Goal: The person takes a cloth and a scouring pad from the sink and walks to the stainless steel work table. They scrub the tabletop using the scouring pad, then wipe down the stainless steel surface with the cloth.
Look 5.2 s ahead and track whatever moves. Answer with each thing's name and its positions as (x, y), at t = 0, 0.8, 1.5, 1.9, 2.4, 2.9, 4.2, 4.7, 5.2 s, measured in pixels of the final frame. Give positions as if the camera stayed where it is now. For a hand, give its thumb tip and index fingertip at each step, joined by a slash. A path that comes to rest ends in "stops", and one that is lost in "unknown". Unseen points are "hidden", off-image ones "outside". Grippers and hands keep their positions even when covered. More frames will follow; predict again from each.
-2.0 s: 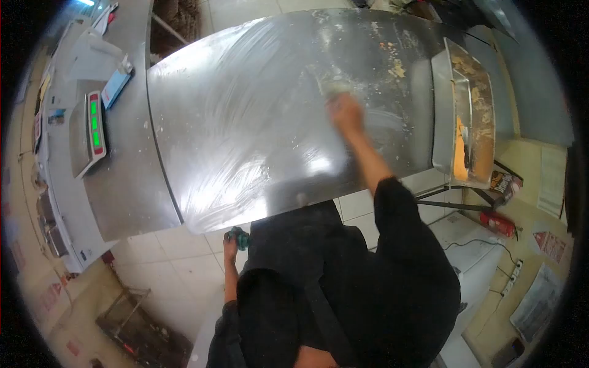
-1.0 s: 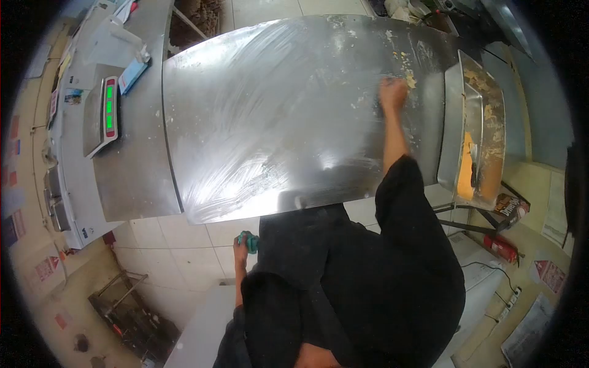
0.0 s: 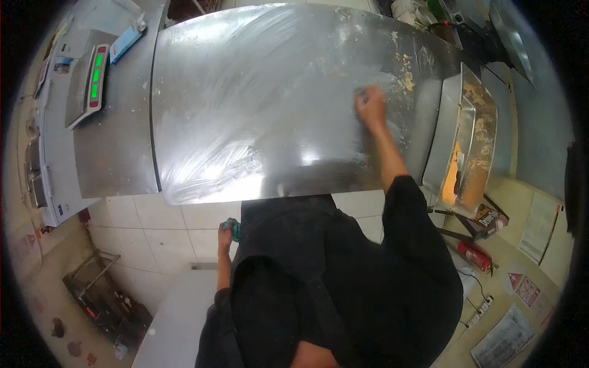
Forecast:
steel wool scouring pad: (362, 95) (377, 103) (426, 100) (421, 89) (414, 88) (408, 75) (347, 170) (333, 181) (357, 152)
teal cloth: (234, 229) (234, 224) (231, 227) (228, 231) (231, 229) (228, 239) (241, 262) (252, 262) (273, 248)
left hand: (231, 222)/(230, 223) (232, 215)/(232, 215) (231, 219)/(229, 218) (224, 223)/(224, 225) (229, 221)/(226, 222) (226, 231)/(223, 232) (238, 256)/(236, 255) (251, 256)/(247, 254) (270, 241)/(263, 240)
right hand: (367, 87)/(371, 86) (367, 104)/(373, 102) (426, 98)/(433, 103) (395, 84)/(401, 84) (411, 82)/(418, 81) (406, 71)/(414, 72) (345, 180)/(352, 175) (334, 192)/(339, 187) (373, 151)/(376, 146)

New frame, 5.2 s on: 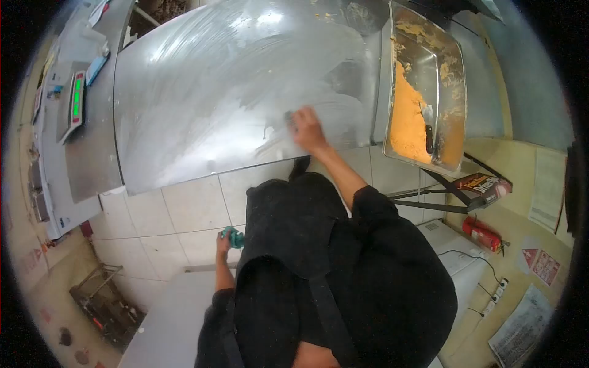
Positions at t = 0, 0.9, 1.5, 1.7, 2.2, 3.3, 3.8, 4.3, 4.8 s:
steel wool scouring pad: (290, 121) (317, 72) (363, 42) (291, 52) (352, 8) (301, 44) stops
teal cloth: (235, 237) (223, 208) (221, 217) (222, 219) (238, 221) (233, 211) (217, 207) (223, 213) (237, 210)
black-handled metal scraper: (428, 129) (428, 129) (428, 129) (428, 129) (428, 129) (428, 129) (429, 126) (442, 119) (462, 118)
left hand: (229, 229)/(225, 230) (224, 202)/(223, 203) (219, 209)/(217, 211) (218, 210)/(218, 213) (233, 214)/(233, 218) (237, 203)/(237, 204) (220, 202)/(220, 202) (226, 209)/(226, 209) (239, 207)/(239, 206)
right hand: (298, 113)/(303, 107) (314, 73)/(319, 71) (351, 36)/(359, 35) (294, 45)/(298, 41) (336, 11)/(339, 10) (373, 21)/(379, 22) (431, 139)/(434, 135) (440, 127)/(447, 138) (462, 129)/(462, 135)

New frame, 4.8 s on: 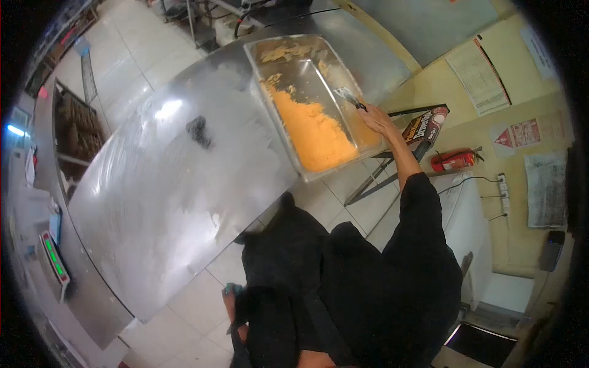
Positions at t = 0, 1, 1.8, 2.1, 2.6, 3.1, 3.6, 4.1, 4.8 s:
teal cloth: (234, 290) (265, 154) (412, 190) (428, 243) (421, 254) (360, 208) (277, 199) (266, 205) (301, 126)
steel pan of orange paste: (311, 106) (303, 104) (446, 214) (459, 281) (460, 298) (471, 282) (471, 282) hidden hidden
black-handled metal scraper: (353, 101) (378, 103) (453, 262) (436, 314) (423, 333) (457, 314) (379, 159) (280, 109) (336, 66)
left hand: (234, 287)/(233, 286) (271, 142)/(267, 141) (418, 189)/(415, 184) (435, 244)/(429, 234) (426, 251)/(422, 246) (363, 201)/(353, 196) (278, 192)/(270, 188) (263, 200)/(257, 201) (299, 120)/(290, 124)
right hand: (359, 110)/(364, 113) (383, 119)/(379, 110) (454, 255)/(457, 259) (438, 308)/(436, 313) (429, 324)/(427, 328) (454, 309)/(452, 314) (384, 171)/(387, 157) (291, 116)/(286, 108) (341, 73)/(340, 67)

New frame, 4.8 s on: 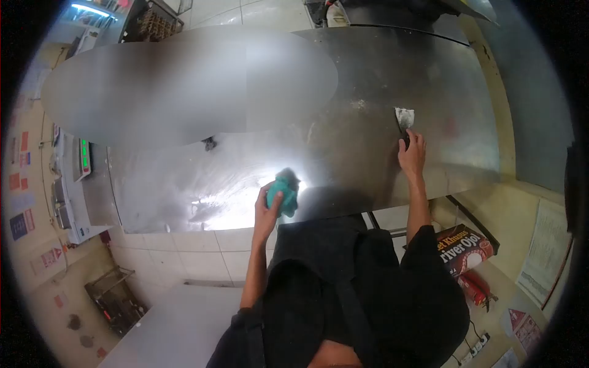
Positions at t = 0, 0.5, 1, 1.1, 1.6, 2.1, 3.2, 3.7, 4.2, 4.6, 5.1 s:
steel wool scouring pad: (210, 143) (210, 143) (235, 111) (271, 91) (285, 85) (329, 89) (338, 147) (343, 61) (331, 26) (319, 42) (316, 48)
teal cloth: (283, 196) (277, 208) (260, 254) (256, 251) (250, 254) (258, 284) (263, 270) (278, 270) (295, 279) stops
left hand: (280, 192)/(276, 185) (277, 203)/(274, 197) (249, 252)/(251, 248) (245, 248)/(249, 245) (241, 248)/(243, 245) (256, 283)/(255, 284) (263, 262)/(261, 262) (270, 265)/(272, 266) (286, 274)/(284, 278) (281, 275)/(281, 277) (289, 277)/(289, 279)
right hand: (403, 140)/(409, 131) (241, 143)/(233, 127) (235, 122)/(234, 118) (272, 95)/(270, 90) (287, 84)/(285, 75) (327, 91)/(330, 82) (337, 147)/(336, 135) (342, 64)/(342, 55) (322, 36)/(323, 29) (311, 55)/(313, 47) (313, 49)/(316, 40)

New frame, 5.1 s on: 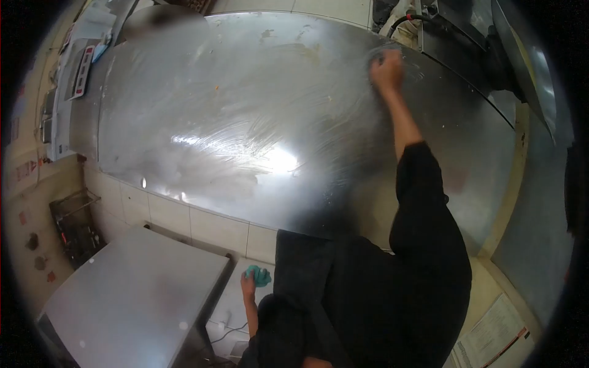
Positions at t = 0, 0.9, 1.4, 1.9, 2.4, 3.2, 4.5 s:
steel wool scouring pad: (378, 61) (334, 40) (323, 57) (303, 104) (267, 42) (267, 30) (200, 35)
teal cloth: (258, 275) (266, 283) (263, 285) (242, 263) (198, 241) (200, 235) (200, 241)
left hand: (252, 271)/(251, 271) (257, 278)/(257, 277) (260, 280)/(260, 280) (240, 257)/(238, 258) (193, 235)/(197, 235) (195, 229)/(198, 230) (196, 236)/(198, 237)
right hand: (375, 60)/(382, 52) (338, 39)/(344, 32) (323, 61)/(329, 50) (308, 108)/(311, 96) (268, 45)/(277, 36) (266, 28)/(273, 22) (200, 37)/(204, 29)

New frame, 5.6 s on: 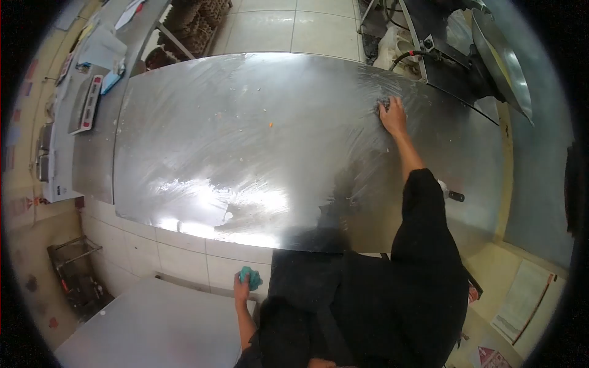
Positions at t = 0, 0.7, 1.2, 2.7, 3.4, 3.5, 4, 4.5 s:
steel wool scouring pad: (384, 105) (407, 206) (371, 230) (228, 189) (217, 107) (228, 60) (213, 130) (203, 116)
teal cloth: (249, 278) (288, 265) (262, 303) (211, 283) (225, 292) (222, 291) (219, 290) (224, 290)
left hand: (247, 273)/(244, 272) (295, 270)/(271, 249) (267, 303)/(250, 294) (211, 282)/(207, 279) (223, 295)/(217, 291) (222, 290)/(215, 287) (219, 292)/(214, 288) (224, 292)/(217, 288)
right hand: (380, 104)/(389, 98) (405, 208)/(416, 198) (368, 236)/(373, 222) (234, 181)/(226, 178) (223, 109)/(224, 106) (221, 76)/(226, 72) (217, 123)/(223, 118) (207, 119)/(211, 113)

